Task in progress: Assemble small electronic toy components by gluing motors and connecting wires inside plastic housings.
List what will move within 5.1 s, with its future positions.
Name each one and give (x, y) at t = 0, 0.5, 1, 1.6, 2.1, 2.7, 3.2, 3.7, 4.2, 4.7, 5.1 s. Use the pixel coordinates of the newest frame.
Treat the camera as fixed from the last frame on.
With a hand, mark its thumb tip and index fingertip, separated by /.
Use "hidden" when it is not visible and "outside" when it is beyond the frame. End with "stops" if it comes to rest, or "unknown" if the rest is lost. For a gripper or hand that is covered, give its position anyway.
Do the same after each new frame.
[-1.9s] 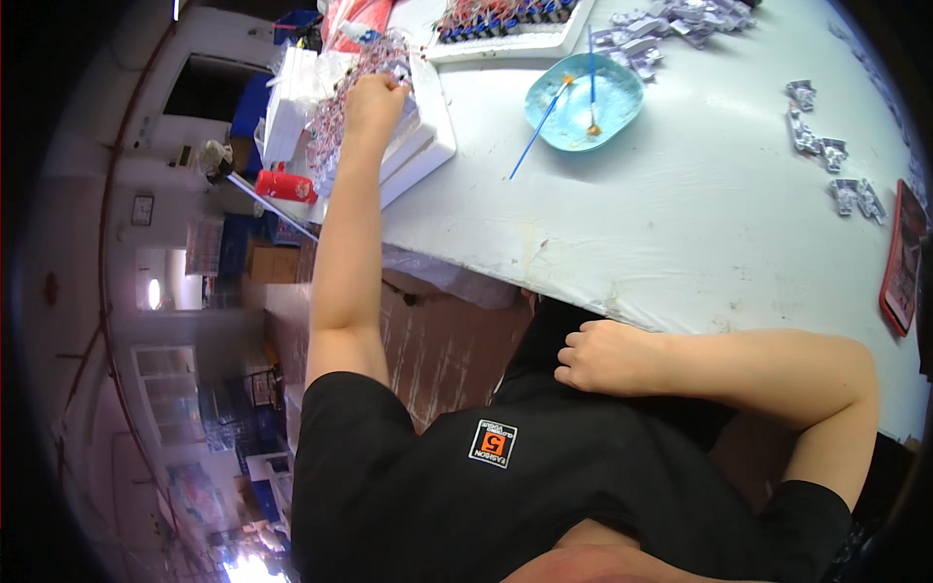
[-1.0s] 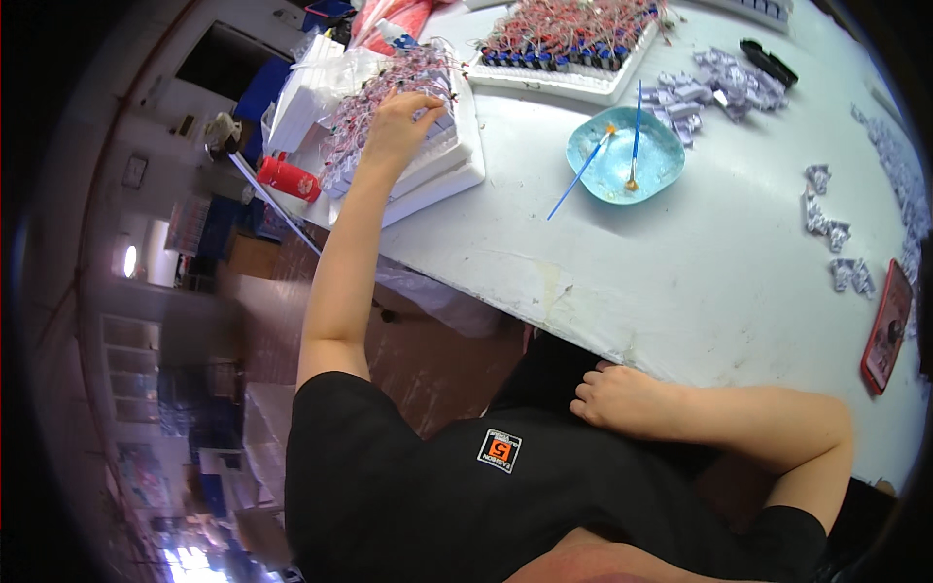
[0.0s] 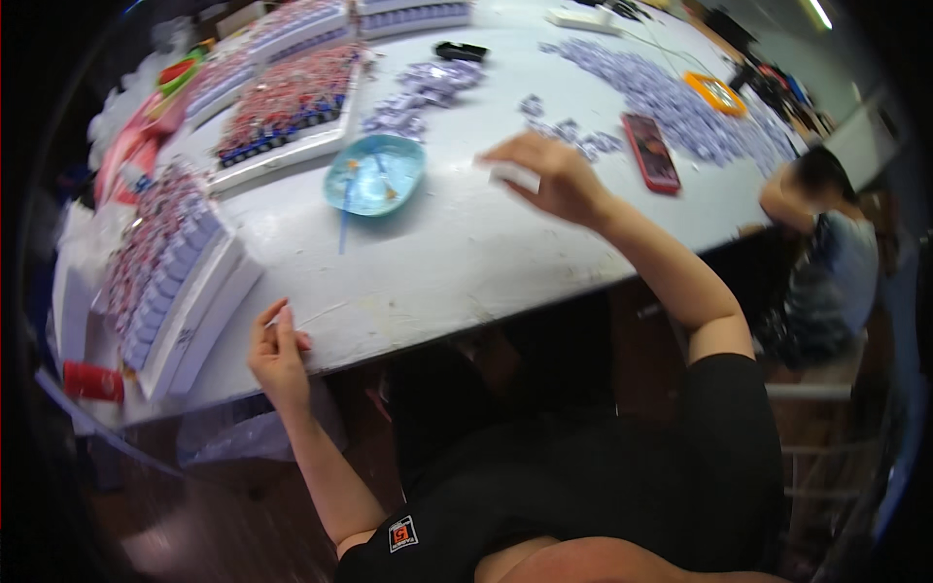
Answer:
lavender plastic gear housing base: (539, 127) (539, 127) (518, 203) (488, 258) (480, 260) stops
small blue-capped motor with wires: hidden hidden hidden hidden hidden hidden hidden hidden (274, 108) (456, 94) (530, 139)
left hand: (285, 309)/(287, 299) (286, 315)/(286, 302) (288, 309)/(288, 298) (281, 239)/(281, 222) (296, 128)/(282, 126) (282, 119)/(266, 120) (289, 141)/(272, 134) (291, 132)/(277, 122) (288, 107)/(276, 105) (475, 107)/(460, 96) (528, 160)/(527, 136)
right hand: (506, 184)/(493, 165) (573, 154)/(568, 136) (534, 205)/(524, 183) (508, 275)/(493, 266) (525, 257)/(521, 236) (521, 266)/(521, 245) (525, 266)/(524, 246) unknown

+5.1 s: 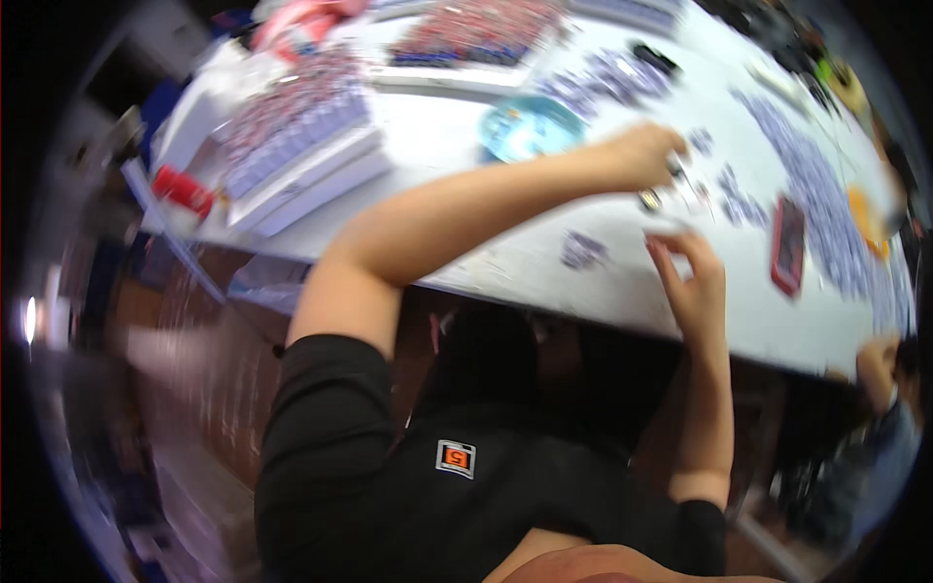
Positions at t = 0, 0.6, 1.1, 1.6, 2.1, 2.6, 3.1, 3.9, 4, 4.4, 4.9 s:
small blue-capped motor with wires: (675, 165) (625, 194) (614, 209) (611, 207) (612, 214) (608, 220) (732, 149) (616, 216) (609, 225) (585, 241) (584, 252)
blue-handled glue brush: (487, 153) (487, 153) (487, 153) (487, 153) (487, 153) (487, 153) (487, 153) (483, 114) (487, 106) (497, 126) (488, 116)
left hand: (665, 183)/(673, 160) (617, 200)/(621, 181) (594, 219)/(611, 208) (592, 222)/(608, 199) (593, 229)/(612, 213) (587, 233)/(605, 211) (536, 225)/(542, 196) (469, 123)/(477, 101) (467, 108)/(475, 84) (481, 123)/(486, 106) (470, 113)/(474, 94)
right hand: (653, 244)/(656, 235) (638, 193)/(624, 174) (618, 222)/(607, 201) (610, 221)/(606, 201) (620, 226)/(607, 210) (622, 225)/(604, 210) (747, 144)/(741, 132) (625, 229)/(622, 206) (620, 240)/(617, 217) (596, 260)/(594, 237) (599, 263)/(598, 248)

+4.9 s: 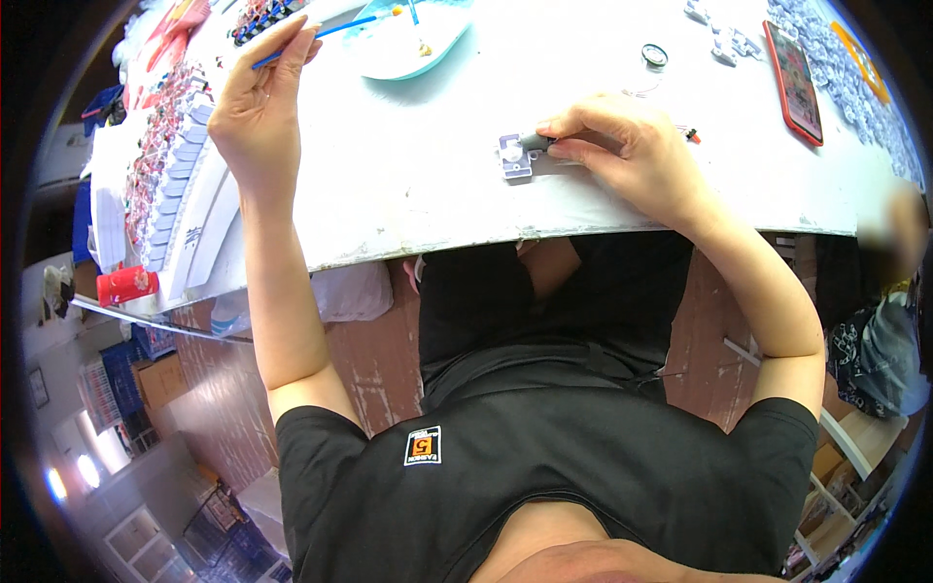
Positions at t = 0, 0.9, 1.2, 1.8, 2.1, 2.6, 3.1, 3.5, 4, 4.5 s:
blue-handled glue brush: (328, 32) (304, 29) (330, 6) (327, 15) (342, 22) (332, 17) (316, 38) (424, 218) (428, 213) (415, 207)
left hand: (304, 43)/(300, 19) (280, 30)/(279, 8) outside (328, 10)/(334, 6) (332, 9)/(340, 5) (330, 15)/(337, 6) (261, 34)/(287, 29) (401, 242)/(385, 209) (421, 227)/(407, 194) (413, 215)/(410, 192)
right hand: (561, 149)/(553, 129) (560, 157)/(551, 138) (556, 180)/(548, 145) (552, 187)/(543, 145) (555, 185)/(544, 144) (552, 186)/(542, 140) (556, 168)/(546, 134) (548, 165)/(546, 132) (548, 166)/(552, 140) (553, 164)/(553, 141)

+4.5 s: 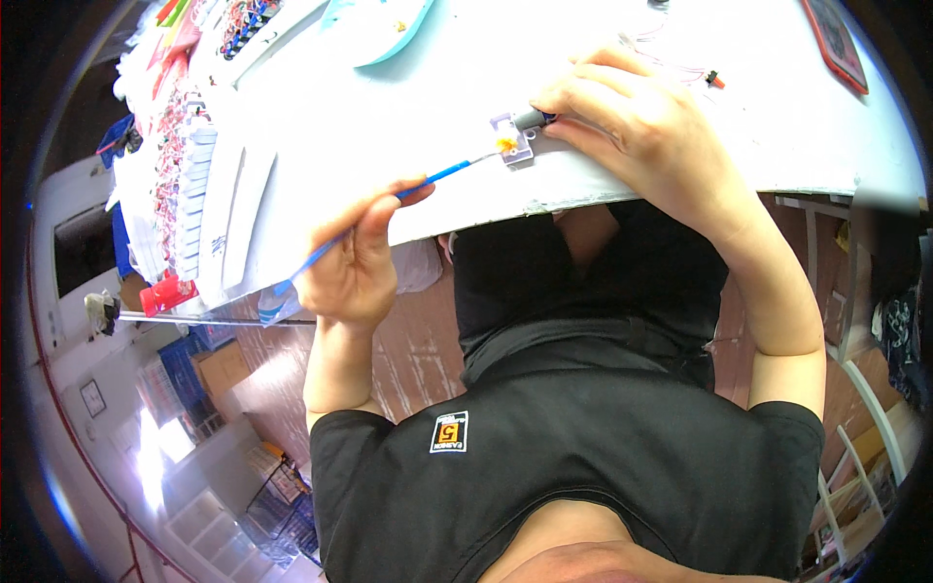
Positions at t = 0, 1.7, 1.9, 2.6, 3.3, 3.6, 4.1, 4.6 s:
blue-handled glue brush: (394, 201) (408, 223) (407, 209) (383, 182) (270, 97) (342, 64) stops
left hand: (395, 209)/(391, 185) (424, 225)/(432, 193) (426, 202)/(430, 170) (396, 179)/(393, 143) (265, 109)/(269, 79) (306, 102)/(330, 55) (334, 197)/(313, 177) (349, 172)/(345, 151)

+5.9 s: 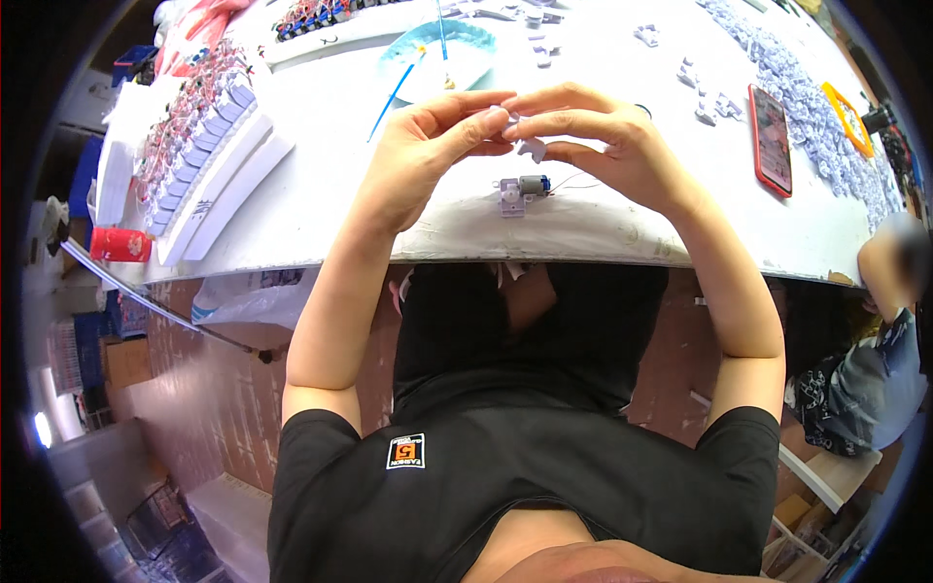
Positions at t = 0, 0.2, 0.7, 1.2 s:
lavender plastic housing cover: (520, 134) (503, 123) (499, 191) (474, 181)
left hand: (494, 115)/(505, 98) (488, 137)/(475, 104) (488, 228)/(495, 187) (462, 214)/(462, 172)
right hand: (543, 152)/(515, 129) (539, 158)/(519, 124) (538, 185)/(528, 164) (556, 158)/(559, 147)

